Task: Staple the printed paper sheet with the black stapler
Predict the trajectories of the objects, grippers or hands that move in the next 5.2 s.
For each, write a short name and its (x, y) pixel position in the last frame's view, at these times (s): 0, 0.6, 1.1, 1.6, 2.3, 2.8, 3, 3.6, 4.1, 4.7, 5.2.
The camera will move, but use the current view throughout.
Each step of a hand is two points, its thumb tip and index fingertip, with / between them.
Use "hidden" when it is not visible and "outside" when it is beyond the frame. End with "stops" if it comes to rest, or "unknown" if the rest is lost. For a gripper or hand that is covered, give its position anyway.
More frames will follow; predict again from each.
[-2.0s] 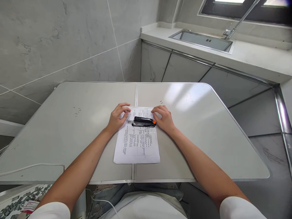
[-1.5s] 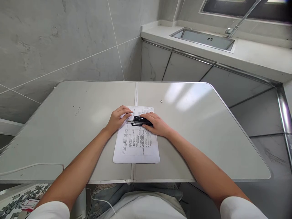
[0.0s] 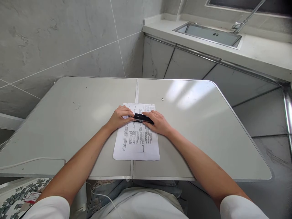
black stapler with orange button: (144, 118) (145, 118) (145, 118) (147, 117) (151, 116) (153, 116) (153, 115) (150, 118) (149, 118) (149, 119) (148, 120)
left hand: (135, 119)/(134, 118) (137, 120)/(133, 119) (137, 120)/(132, 120) (136, 121)/(133, 120) (135, 122)/(133, 120) (133, 118)/(135, 119) (134, 118)/(136, 120) (135, 121)/(137, 123) (135, 121)/(137, 124) (137, 122)/(134, 122) (137, 122)/(130, 123)
right hand: (144, 122)/(141, 115) (144, 122)/(142, 115) (144, 122)/(142, 115) (146, 122)/(146, 114) (149, 121)/(150, 113) (152, 119)/(153, 113) (152, 119)/(153, 113) (149, 122)/(150, 115) (149, 122)/(149, 115) (148, 123)/(148, 116) (146, 124)/(147, 118)

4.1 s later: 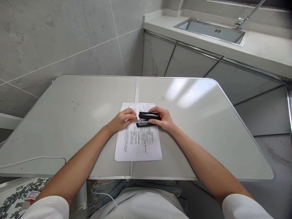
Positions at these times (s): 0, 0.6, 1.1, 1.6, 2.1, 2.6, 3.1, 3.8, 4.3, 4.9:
black stapler with orange button: (150, 117) (149, 118) (148, 119) (147, 119) (147, 120) (160, 110) (174, 124) (175, 144) (168, 136) (164, 130)
left hand: (135, 120)/(137, 123) (137, 121)/(134, 121) (137, 121)/(130, 122) (137, 121)/(130, 122) (135, 119)/(130, 123) (140, 124)/(141, 122) (148, 138)/(153, 126) (146, 132)/(151, 124) (146, 133)/(151, 124) (142, 139)/(153, 137)
right hand: (149, 121)/(149, 114) (148, 122)/(148, 115) (147, 123)/(148, 117) (146, 124)/(147, 117) (146, 124)/(146, 117) (158, 114)/(160, 107) (174, 128)/(170, 122) (176, 149)/(166, 144) (169, 139)/(162, 135) (164, 135)/(155, 126)

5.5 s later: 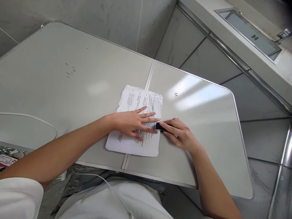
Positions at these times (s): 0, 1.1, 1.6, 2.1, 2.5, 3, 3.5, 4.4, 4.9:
black stapler with orange button: (168, 128) (163, 127) (163, 127) (165, 127) (164, 127) (174, 128) (182, 116) (165, 122) (109, 116)
printed white paper sheet: (136, 120) (137, 121) (137, 120) (136, 120) (137, 121) (137, 120) (137, 120) (161, 128) (163, 130)
left hand: (143, 139)/(159, 135) (143, 140)/(159, 134) (144, 140)/(159, 133) (143, 140)/(159, 134) (143, 139)/(159, 136) (143, 139)/(157, 136) (143, 136)/(158, 127) (128, 83)/(131, 88) (128, 82)/(131, 87)
right hand: (167, 132)/(160, 123) (166, 131)/(157, 122) (166, 130)/(155, 123) (172, 131)/(155, 124) (167, 130)/(152, 124) (173, 132)/(172, 129) (179, 119)/(185, 120) (162, 126)/(165, 124) (176, 103)/(175, 100)

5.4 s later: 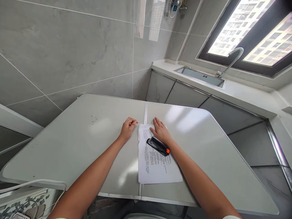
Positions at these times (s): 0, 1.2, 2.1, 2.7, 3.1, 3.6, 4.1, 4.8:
printed white paper sheet: (157, 153) (133, 151) (125, 153) (123, 154) (123, 154) (121, 157) (120, 159) (121, 159)
left hand: (136, 122)/(138, 124) (105, 112)/(103, 122) (110, 113)/(106, 121) (111, 113)/(107, 121) stops
right hand: (150, 128)/(153, 119) (119, 121)/(121, 113) (127, 124)/(127, 123) (134, 137)/(132, 132) (136, 138)/(131, 134) (131, 142)/(125, 139) (129, 144)/(125, 145) (130, 145)/(127, 149)

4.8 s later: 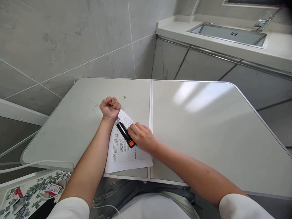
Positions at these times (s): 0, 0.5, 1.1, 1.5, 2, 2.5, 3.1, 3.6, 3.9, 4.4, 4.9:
black stapler with orange button: (126, 134) (126, 134) (126, 134) (126, 134) (126, 134) (126, 134) (126, 134) (126, 134) (126, 134) (126, 134) (146, 133)
printed white paper sheet: (127, 144) (127, 143) (124, 144) (124, 144) (125, 144) (125, 144) (128, 143) (133, 139) (144, 138) (153, 137) (149, 137)
left hand: (109, 95)/(107, 105) (109, 95)/(107, 106) (109, 94)/(108, 105) (109, 94)/(108, 105) (109, 95)/(109, 105) (110, 95)/(109, 105) (111, 95)/(109, 105) (110, 97)/(106, 105) (110, 97)/(106, 105) (114, 99)/(109, 106) (140, 113)/(139, 114)
right hand: (134, 130)/(132, 134) (138, 134)/(132, 134) (140, 156)/(131, 150) (139, 158)/(131, 154) (139, 157)/(133, 156) (139, 156)/(132, 156) (143, 130)/(141, 128) (146, 122)/(144, 124) (158, 121)/(156, 125) (166, 121)/(165, 124) (149, 135)/(148, 132)

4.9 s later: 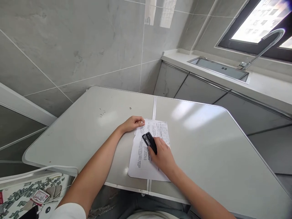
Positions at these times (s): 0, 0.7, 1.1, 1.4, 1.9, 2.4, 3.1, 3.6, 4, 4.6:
black stapler with orange button: (151, 143) (152, 140) (151, 141) (150, 140) (159, 132) (153, 130) (148, 139) stops
left hand: (145, 124)/(144, 125) (143, 127)/(145, 127) (143, 127)/(145, 127) (144, 127)/(145, 127) (141, 114)/(141, 118) (138, 117)/(142, 117) (141, 116)/(142, 114) (154, 133)/(158, 125) (152, 129)/(156, 121) (131, 118)/(132, 115)
right hand: (151, 146)/(151, 143) (158, 144)/(159, 140) (158, 143)/(159, 139) (150, 143)/(147, 134) (162, 135)/(157, 129) (154, 137)/(147, 136) (149, 146)/(147, 140) (150, 141)/(145, 134) (150, 142)/(146, 132) (173, 124)/(170, 117)

